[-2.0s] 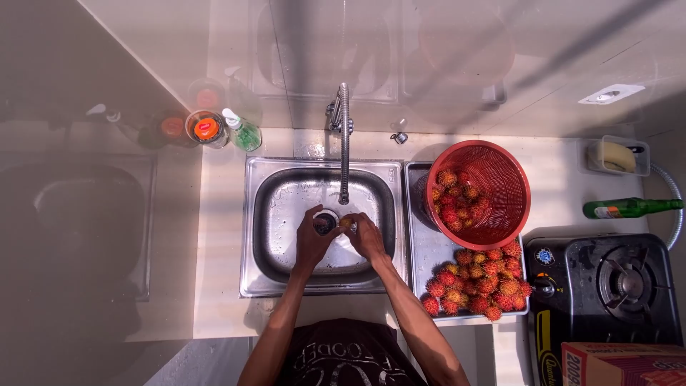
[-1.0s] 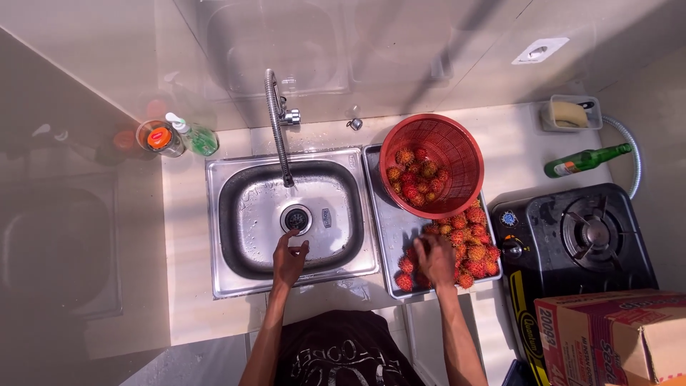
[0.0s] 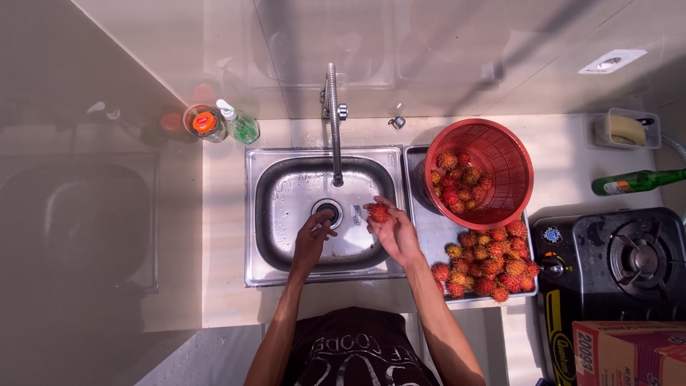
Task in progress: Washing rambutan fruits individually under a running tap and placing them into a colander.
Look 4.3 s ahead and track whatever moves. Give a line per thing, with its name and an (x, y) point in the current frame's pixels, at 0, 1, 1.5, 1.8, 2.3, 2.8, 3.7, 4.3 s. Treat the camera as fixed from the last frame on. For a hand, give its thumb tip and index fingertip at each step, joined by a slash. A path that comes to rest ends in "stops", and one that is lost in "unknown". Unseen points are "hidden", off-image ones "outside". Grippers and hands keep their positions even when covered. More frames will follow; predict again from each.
red rambutan: (378, 213) (340, 190) (340, 189) (339, 186) stops
left hand: (328, 222)/(330, 210) (334, 175)/(341, 178) (338, 180)/(344, 178) (345, 192)/(341, 170) (332, 181)/(337, 170) (335, 187)/(332, 175) (339, 187)/(335, 174) (340, 190)/(336, 174)
right hand: (389, 209)/(376, 198) (337, 191)/(340, 179) (340, 194)/(343, 182) (341, 186)/(343, 175) stops

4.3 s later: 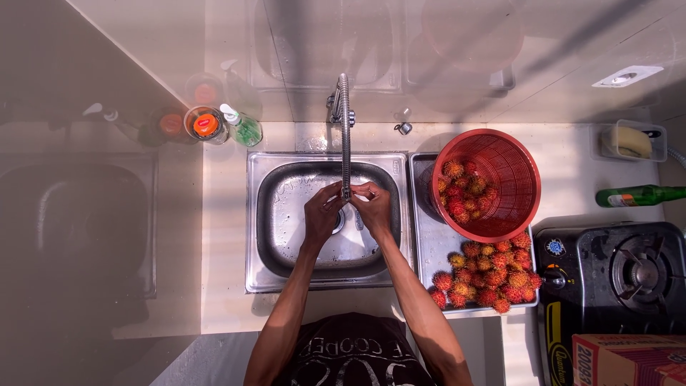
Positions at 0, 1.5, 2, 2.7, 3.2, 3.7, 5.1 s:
left hand: (346, 200)/(342, 185) (339, 186)/(345, 186) (334, 189)/(348, 189) (326, 184)/(337, 193) (326, 177)/(342, 191) (332, 182)/(340, 192) (324, 179)/(340, 207)
right hand: (344, 192)/(350, 186) (342, 198)/(344, 180) (330, 197)/(330, 198) (333, 210)/(348, 214) (331, 205)/(340, 216) (338, 206)/(349, 212) (341, 192)/(341, 204)

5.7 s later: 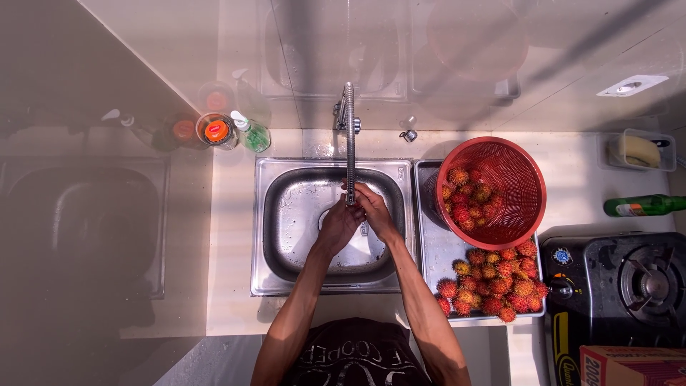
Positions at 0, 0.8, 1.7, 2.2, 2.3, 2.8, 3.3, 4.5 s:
left hand: (342, 192)/(355, 199) (341, 191)/(354, 209) (340, 195)/(342, 188) (340, 190)/(349, 185) (347, 195)/(353, 182) (349, 196)/(353, 176) (350, 198)/(349, 181) (349, 192)/(351, 189)
right hand: (354, 194)/(342, 187) (353, 188)/(345, 189) (346, 204)/(346, 188) (353, 206)/(353, 187) (354, 205)/(356, 185) (348, 208)/(354, 191) (351, 202)/(355, 196) (351, 211)/(352, 206)

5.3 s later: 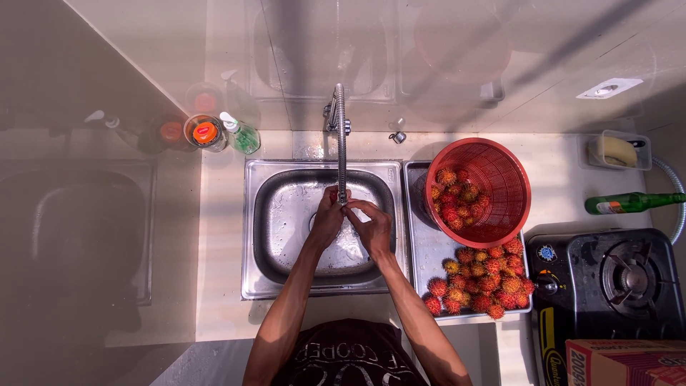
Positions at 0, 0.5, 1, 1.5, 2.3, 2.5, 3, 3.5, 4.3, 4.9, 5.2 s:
left hand: (343, 196)/(342, 190) (337, 193)/(343, 191) (336, 195)/(345, 198) (336, 191)/(343, 178) (337, 200)/(337, 193) (339, 199)/(335, 194) (336, 204)/(332, 200) (336, 207)/(330, 200) (340, 208)/(334, 201) (334, 205)/(331, 200) (343, 204)/(332, 180)
right hand: (344, 210)/(345, 208) (347, 207)/(347, 201) (338, 212)/(342, 197) (348, 202)/(346, 186) (345, 201)/(345, 187) (348, 195)/(338, 190) (339, 197)/(327, 199) (339, 197)/(335, 197) (348, 193)/(336, 193) (343, 201)/(338, 187) (344, 204)/(341, 191)

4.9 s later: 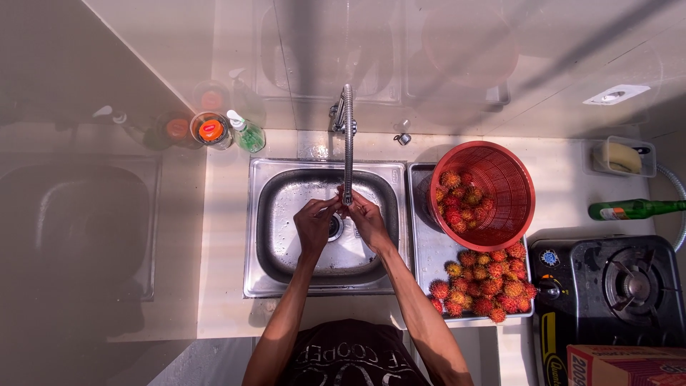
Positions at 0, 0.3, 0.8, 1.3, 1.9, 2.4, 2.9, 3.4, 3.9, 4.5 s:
left hand: (339, 204)/(336, 198) (348, 203)/(337, 179) (331, 197)/(344, 189) (339, 190)/(350, 211) (337, 191)/(345, 196) (344, 177)/(345, 188) (346, 194)/(352, 185) (336, 181)/(349, 189) (348, 205)/(346, 183) (343, 207)/(340, 199)
right hand: (348, 201)/(342, 186) (348, 203)/(345, 191) (350, 205)/(352, 190) (340, 209)/(344, 189) (339, 215)/(351, 187) (347, 217)/(354, 195) (352, 214)/(359, 197) (352, 220)/(359, 197) (357, 200)/(354, 186) (344, 206)/(348, 189)

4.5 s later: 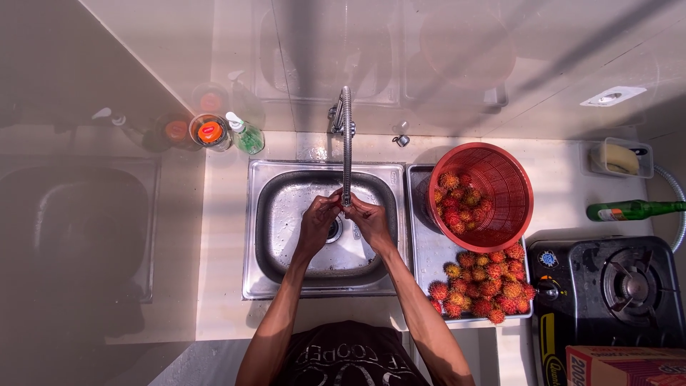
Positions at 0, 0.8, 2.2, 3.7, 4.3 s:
left hand: (342, 209)/(340, 201) (337, 196)/(344, 191) (338, 203)/(343, 185) (347, 210)/(329, 187) (346, 211)/(340, 193)

